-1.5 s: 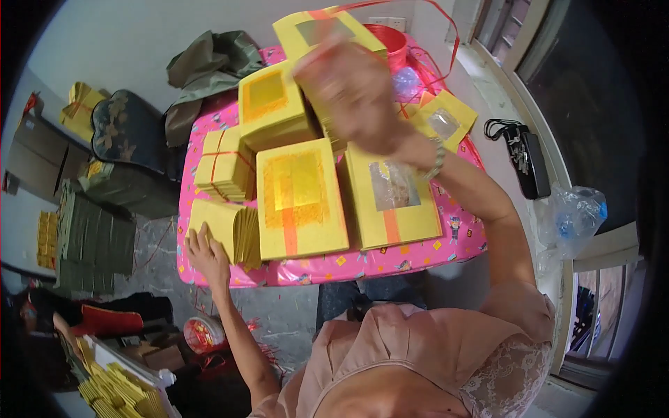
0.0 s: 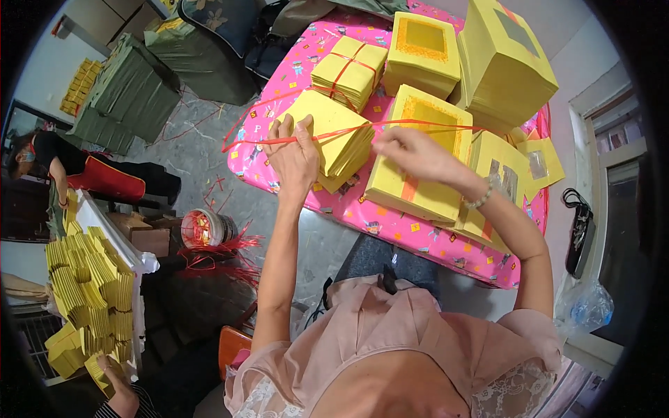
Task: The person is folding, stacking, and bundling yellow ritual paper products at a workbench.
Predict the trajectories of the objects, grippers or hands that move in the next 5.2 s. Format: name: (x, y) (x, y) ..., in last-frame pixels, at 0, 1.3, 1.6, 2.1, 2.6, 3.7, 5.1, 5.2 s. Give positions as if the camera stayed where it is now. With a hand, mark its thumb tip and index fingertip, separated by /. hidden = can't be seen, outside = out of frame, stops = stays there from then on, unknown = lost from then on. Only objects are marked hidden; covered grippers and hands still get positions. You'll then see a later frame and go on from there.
stack of folded yellow paper: (326, 136) (324, 141) (325, 141) (323, 143) (319, 146) (304, 153) stops
red plastic ribbon: (340, 132) (319, 136) (322, 136) (320, 136) (321, 139) (252, 154) (297, 113) (298, 111)
left hand: (302, 127)/(307, 118) (280, 161)/(292, 151) (288, 161)/(303, 159) (298, 149)/(309, 146) (293, 146)/(307, 142) (283, 164)/(290, 160) (289, 114)/(298, 114) (290, 114)/(297, 114)
right hand: (375, 147)/(381, 151) (339, 120)/(352, 127) (334, 128)/(343, 132) (335, 131)/(344, 136) (327, 128)/(338, 133) (298, 110)/(303, 121) (309, 120)/(313, 121) (304, 113)/(307, 120)

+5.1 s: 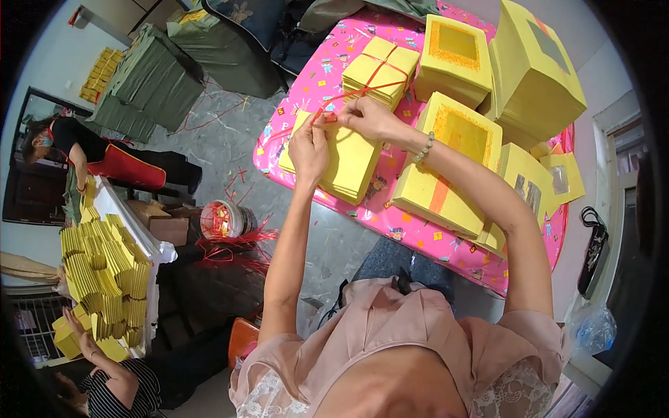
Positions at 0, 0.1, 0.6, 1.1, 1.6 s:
red plastic ribbon: (327, 113) (329, 111) (327, 114) (344, 137) (334, 143)
left hand: (320, 114)/(328, 114) (321, 114)/(328, 114) (324, 119)/(327, 122) (327, 135)/(321, 132) (321, 138)/(317, 135)
right hand: (339, 120)/(343, 122) (335, 113)/(337, 120) (348, 99)/(345, 106) (380, 137)/(384, 144) (380, 165)/(375, 172)

